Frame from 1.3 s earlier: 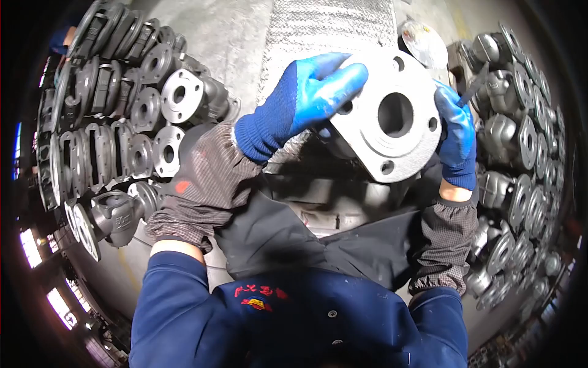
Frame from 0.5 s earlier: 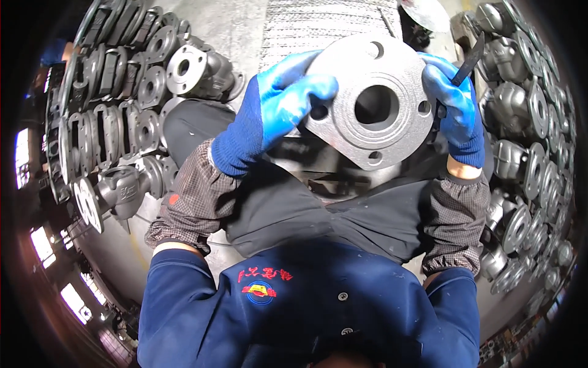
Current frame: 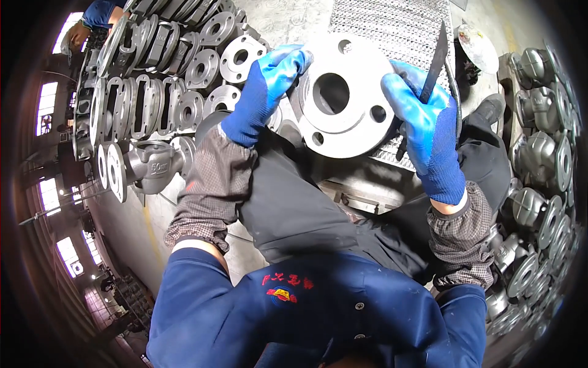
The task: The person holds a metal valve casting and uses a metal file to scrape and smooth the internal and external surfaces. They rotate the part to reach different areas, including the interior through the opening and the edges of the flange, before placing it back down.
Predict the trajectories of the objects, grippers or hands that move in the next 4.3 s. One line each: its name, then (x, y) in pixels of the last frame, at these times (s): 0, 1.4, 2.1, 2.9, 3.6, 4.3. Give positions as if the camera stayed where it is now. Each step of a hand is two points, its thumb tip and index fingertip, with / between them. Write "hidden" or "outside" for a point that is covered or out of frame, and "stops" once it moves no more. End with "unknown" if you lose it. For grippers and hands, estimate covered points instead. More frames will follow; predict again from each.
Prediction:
flanged metal valve casting: (340, 97) (316, 83) (333, 77) (342, 63) (348, 103) (356, 99)
flat pointed metal file: (432, 78) hidden hidden (319, 67) (394, 87) (401, 84)
rotary grinder with black flexible shaft: (450, 78) (450, 78) (465, 65) (293, 82) (387, 78) (390, 76)
left hand: (305, 74)/(304, 72) (258, 84)/(249, 54) (300, 56)/(283, 18) (291, 24)/(314, 13) (292, 68)/(287, 50) (306, 67)/(294, 49)
right hand: (391, 79)/(384, 68) (397, 82)/(383, 91) (462, 84)/(461, 84) (289, 84)/(288, 112) (406, 96)/(398, 85) (412, 87)/(414, 91)

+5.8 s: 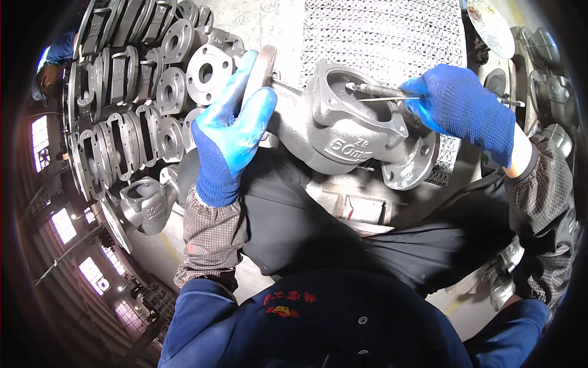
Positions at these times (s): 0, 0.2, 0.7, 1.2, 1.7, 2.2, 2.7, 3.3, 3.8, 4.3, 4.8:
flanged metal valve casting: (342, 124) (340, 124) (345, 125) (344, 126) (345, 126) (344, 130) (344, 129) (343, 128) (344, 128) (374, 149) (395, 128)
flat pointed metal file: (400, 98) (401, 100) (392, 102) (398, 101) (395, 101) (392, 108) (391, 93) (390, 94) (417, 80) (457, 142) (501, 151)
rotary grinder with black flexible shaft: (386, 91) (383, 90) (379, 98) (383, 94) (381, 97) (383, 95) (385, 92) (381, 88) (420, 88) (445, 132) (512, 113)
left hand: (265, 96)/(252, 70) (262, 97)/(247, 71) (267, 102)/(255, 68) (268, 104)/(255, 72) (268, 104)/(255, 71) (264, 97)/(254, 65) (261, 98)/(265, 72) (260, 94)/(248, 66) (257, 95)/(263, 69) (283, 113)/(302, 83) (346, 98)/(334, 39)
right hand: (416, 102)/(422, 106) (412, 100)/(419, 105) (414, 100)/(417, 101) (418, 98)/(417, 97) (419, 97)/(424, 100) (412, 113)/(419, 110) (408, 96)/(414, 95) (409, 97)/(410, 94) (433, 93)/(421, 86) (438, 144)/(426, 134) (487, 143)/(470, 129)

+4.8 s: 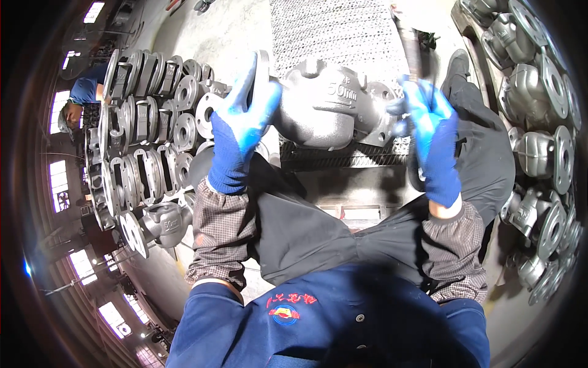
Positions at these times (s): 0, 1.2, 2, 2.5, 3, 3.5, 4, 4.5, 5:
flanged metal valve casting: (323, 106) (307, 111) (330, 120) (352, 124) stops
flat pointed metal file: (430, 92) (403, 41) (423, 57) (438, 36) (442, 39) (441, 39) (441, 39) (436, 33) (437, 35)
rotary grinder with black flexible shaft: (411, 53) (411, 54) (378, 35) stops
left hand: (279, 93)/(267, 63) (251, 103)/(237, 78) (273, 119)/(271, 93) (291, 115)/(288, 99) stops
right hand: (408, 90)/(396, 89) (400, 49)/(415, 57) (437, 76)/(431, 69) (453, 49)/(445, 38) (450, 46)/(444, 36) (447, 48)/(442, 40) (450, 46)/(444, 36) (450, 42)/(441, 33) (448, 41)/(441, 33)

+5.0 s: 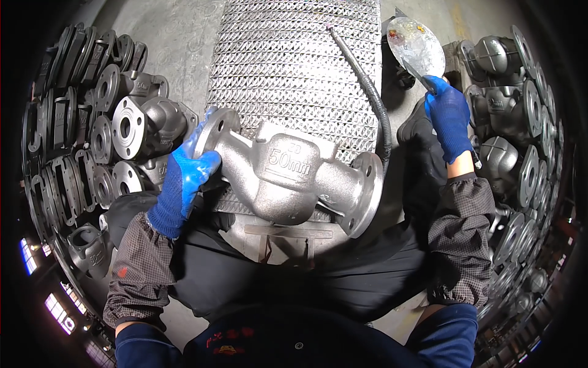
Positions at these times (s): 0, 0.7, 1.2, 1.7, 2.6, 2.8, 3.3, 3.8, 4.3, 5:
flanged metal valve casting: (288, 173) (291, 173) (290, 168) (290, 168) (289, 169) (289, 169) (288, 169) (290, 171) (267, 162) (236, 169)
flat pointed metal file: (421, 78) (383, 111) (335, 152) (331, 152) (331, 154) (330, 151) (327, 158) (450, 155) (395, 163) (315, 201)
left hand: (214, 157)/(214, 129) (217, 147)/(221, 116) (222, 144)/(223, 121) (226, 145)/(224, 124) (224, 146)/(224, 125) (224, 147)/(224, 124) (227, 148)/(224, 127) (228, 135)/(232, 120) (194, 155)/(186, 112) (179, 211)/(131, 145)
right hand: (432, 89)/(426, 77) (415, 142)/(394, 109) (380, 161)/(354, 146) (373, 164)/(349, 148) (376, 165)/(348, 150) (378, 162)/(349, 146) (369, 172)/(341, 154) (427, 144)/(419, 125) (366, 170)/(356, 158) (328, 148)/(324, 142)

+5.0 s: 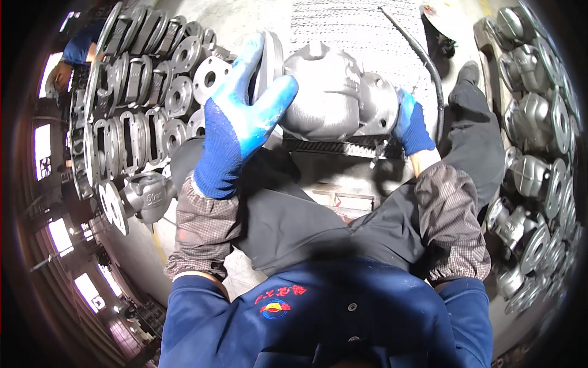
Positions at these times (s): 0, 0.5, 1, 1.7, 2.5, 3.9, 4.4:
flanged metal valve casting: (323, 94) (309, 92) (304, 103) (326, 106) stops
flat pointed metal file: (384, 147) (402, 98) (402, 86) (406, 118) (397, 119) (391, 121) (397, 116)
left hand: (291, 84)/(254, 43) (254, 88)/(232, 50) (258, 96)/(238, 56) (310, 98)/(299, 44) (314, 100)/(298, 43) (316, 98)/(290, 38) (319, 98)/(294, 37)
right hand: (393, 97)/(389, 94) (387, 121)/(385, 93) (395, 85)/(385, 94) (419, 125)/(417, 116) (427, 135)/(409, 121) (420, 135)/(404, 121) (429, 135)/(406, 117)

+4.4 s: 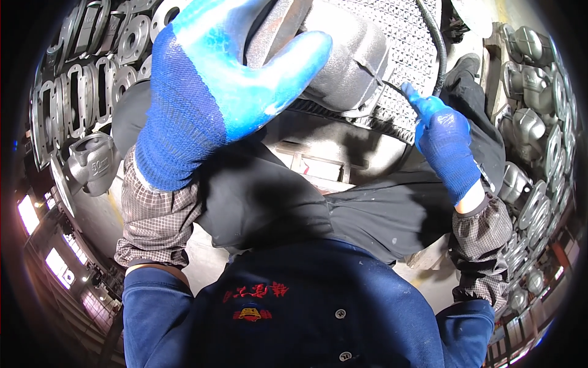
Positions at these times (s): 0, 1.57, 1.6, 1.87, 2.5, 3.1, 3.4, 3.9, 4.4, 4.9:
flanged metal valve casting: (340, 59) (317, 50) (314, 38) (291, 32) (293, 13) (299, 23) (341, 45) (299, 73) (340, 49) (343, 52)
flat pointed metal file: (393, 86) (436, 39) (437, 34) (380, 154) (418, 46) (446, 22) (470, 4) (435, 5) (459, 12) (455, 63)
left hand: (329, 46)/outside (283, 18)/outside (275, 13)/outside (221, 6)/outside outside outside (351, 71)/outside (238, 40)/(239, 19) outside/(307, 5) outside
right hand: (425, 116)/(403, 90) (438, 68)/(429, 50) (441, 63)/(433, 49) (392, 72)/(373, 79) (402, 40)/(385, 47) (431, 35)/(414, 35) outside (382, 57)/(374, 4) (438, 21)/(417, 7) (440, 67)/(436, 49)

